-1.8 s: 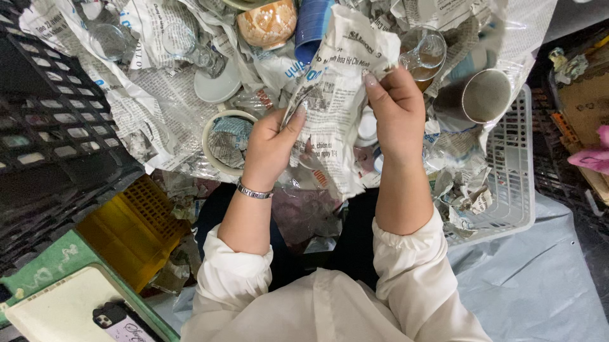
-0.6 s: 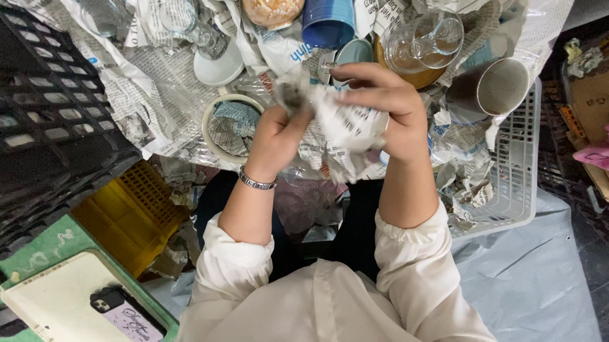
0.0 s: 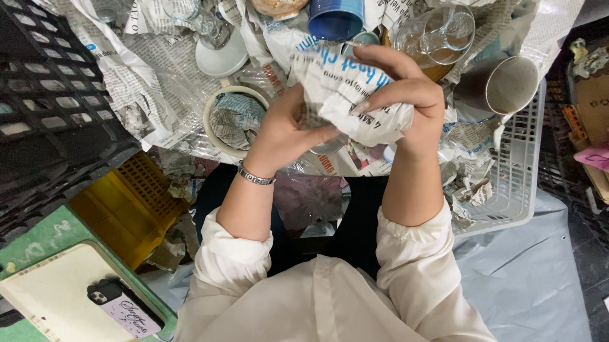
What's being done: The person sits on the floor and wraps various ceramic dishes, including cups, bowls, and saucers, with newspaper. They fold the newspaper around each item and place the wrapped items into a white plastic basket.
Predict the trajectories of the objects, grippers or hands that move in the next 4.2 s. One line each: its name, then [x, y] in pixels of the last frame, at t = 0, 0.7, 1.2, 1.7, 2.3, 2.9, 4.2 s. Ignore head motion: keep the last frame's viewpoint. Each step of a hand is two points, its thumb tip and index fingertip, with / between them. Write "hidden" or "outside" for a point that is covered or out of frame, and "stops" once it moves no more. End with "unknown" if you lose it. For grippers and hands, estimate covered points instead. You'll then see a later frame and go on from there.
small newspaper piece with blue headline: [347, 92] [314, 99] [316, 93] [324, 99] [336, 95] [328, 107] [340, 91]
left hand: [339, 129]/[332, 81] [284, 90]/[274, 59] [284, 84]/[279, 63] [302, 97]/[290, 71] [285, 85]/[280, 73] [285, 81]/[288, 89] [316, 103]/[315, 98]
right hand: [382, 115]/[368, 106] [345, 129]/[331, 125] [358, 116]/[323, 105] [346, 108]/[332, 85] [372, 86]/[360, 80] [370, 79]/[354, 85] [336, 103]/[345, 88]

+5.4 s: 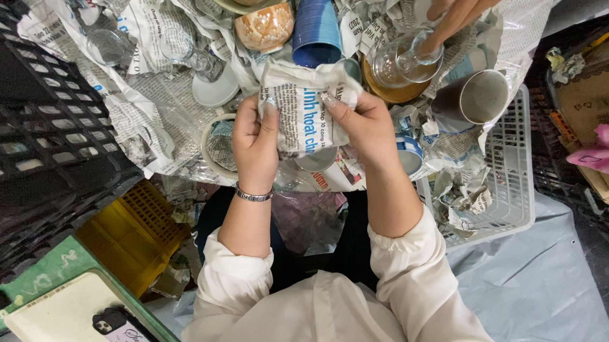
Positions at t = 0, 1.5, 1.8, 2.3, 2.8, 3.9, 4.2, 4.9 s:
small newspaper piece with blue headline: [306, 107] [322, 110] [329, 95] [319, 124] [324, 106] [328, 103] [317, 100] [312, 103]
left hand: [270, 108]/[275, 96] [293, 123]/[300, 109] [302, 133]/[300, 109] [276, 117]/[261, 84] [300, 132]/[294, 104] [319, 168]/[303, 116] [291, 120]/[289, 124] [299, 131]/[285, 112]
right hand: [331, 105]/[325, 97] [340, 121]/[346, 70] [347, 113]/[344, 101] [347, 148]/[339, 134] [336, 136]/[331, 123] [342, 104]/[340, 98] [335, 117]/[329, 90] [331, 118]/[329, 93]

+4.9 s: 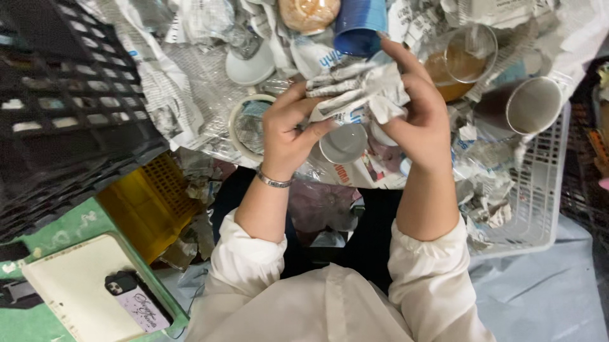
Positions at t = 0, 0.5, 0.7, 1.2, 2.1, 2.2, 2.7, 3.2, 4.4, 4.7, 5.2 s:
small newspaper piece with blue headline: [357, 92] [344, 90] [359, 96] [356, 100] [349, 95] [342, 95] [323, 84] [342, 103] [335, 115] [315, 107] [254, 141]
newspaper sheet with light blue band: [250, 124] [250, 124] [250, 124] [250, 124] [250, 124] [250, 124] [250, 124] [250, 124] [271, 126] [269, 121] [222, 88]
left hand: [338, 120]/[326, 98] [309, 92]/[302, 107] [334, 114]/[326, 97] [341, 108]/[310, 53] [325, 92]/[323, 60] [324, 98]/[323, 62] [305, 87]/[301, 57] [329, 110]/[329, 75] [261, 113]/[268, 92] [242, 111]/[260, 97] [198, 91]/[197, 82]
right hand: [375, 111]/[377, 84] [370, 107]/[368, 85] [372, 106]/[372, 82] [378, 88]/[400, 62] [358, 100]/[356, 80] [359, 105]/[347, 85] [338, 142]/[341, 69] [357, 105]/[358, 96] [358, 103]/[362, 94] [338, 104]/[360, 83] [277, 139]/[273, 125]

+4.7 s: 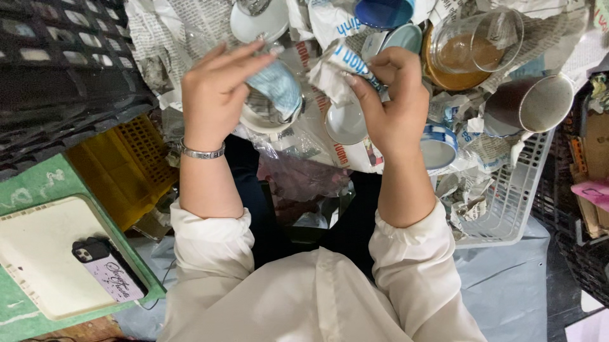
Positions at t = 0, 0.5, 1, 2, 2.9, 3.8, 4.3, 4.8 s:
small newspaper piece with blue headline: [343, 71] [263, 106] [247, 106] [256, 103] [265, 89] stops
newspaper sheet with light blue band: [274, 87] [226, 41] [231, 42] [243, 38] [270, 38] [362, 60] [353, 60] [377, 53]
left hand: [244, 73]/[267, 59] [198, 41]/[198, 29] [206, 40]/[199, 22] [220, 40]/[206, 17] [248, 40]/[236, 18] [355, 88]/[341, 63] [348, 78]/[348, 76] [295, 56]/[297, 46]
right hand: [353, 78]/[382, 57] [280, 110]/[277, 93] [264, 137]/[258, 109] [273, 139]/[276, 111] [309, 127]/[318, 103] [358, 79]/[392, 33] [362, 70]/[374, 32] [468, 59]/[446, 32]

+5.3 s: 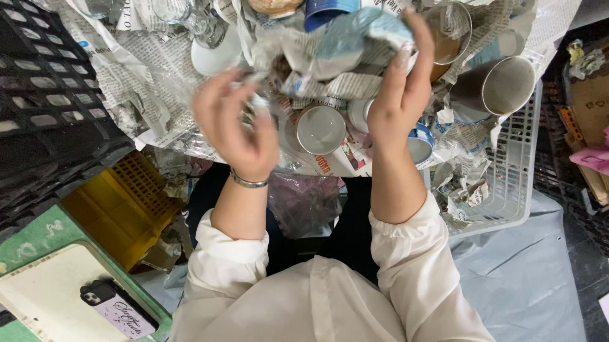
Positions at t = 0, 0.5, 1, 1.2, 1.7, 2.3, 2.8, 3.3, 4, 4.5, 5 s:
newspaper sheet with light blue band: [338, 55] [328, 86] [320, 96] [322, 90] [344, 84] [359, 99] [361, 102] [386, 69] [371, 82] [352, 237] [359, 286]
orange patterned bowl with white interior: hidden hidden [289, 111] [297, 106] [317, 99] [303, 96] [248, 111] [149, 76] [158, 64] [166, 136] hidden
left hand: [263, 100]/[251, 74] [304, 87]/[297, 52] [272, 72]/[286, 61] [282, 77]/[258, 51] [320, 118]/[307, 55] [288, 100]/[299, 55] [224, 103]/[255, 62] [126, 77]/[104, 53] [168, 71]/[118, 53] [270, 184]/[255, 169] [354, 290]/[372, 264]
right hand: [402, 54]/[408, 17] [369, 64]/[351, 37] [368, 58]/[334, 38] [368, 58]/[340, 61] [392, 57]/[365, 74] [432, 65]/[400, 85] [452, 60]/[421, 41] [481, 50]/[466, 14] [460, 79]/[447, 48] [414, 202]/[407, 183] [392, 331]/[404, 329]

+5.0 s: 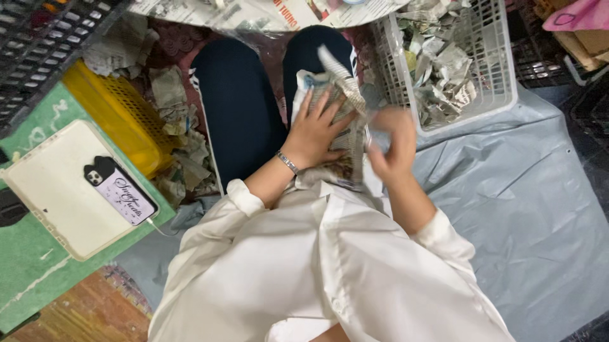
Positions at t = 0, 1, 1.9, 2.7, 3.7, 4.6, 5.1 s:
newspaper sheet with light blue band: [333, 119] [353, 102] [334, 100] [340, 105] [332, 92] [333, 86] [338, 103]
left hand: [340, 154]/[351, 113] [298, 167]/[321, 147] [294, 97]/[288, 108] [358, 137]/[358, 99] [352, 144]/[353, 113] [356, 122]/[363, 103] [348, 130]/[338, 77]
right hand: [367, 138]/[375, 122] [385, 146]/[364, 128] [378, 105]/[376, 114] [395, 103]/[398, 96] [361, 129]/[354, 106] [339, 152]/[338, 131] [375, 123]/[375, 105]

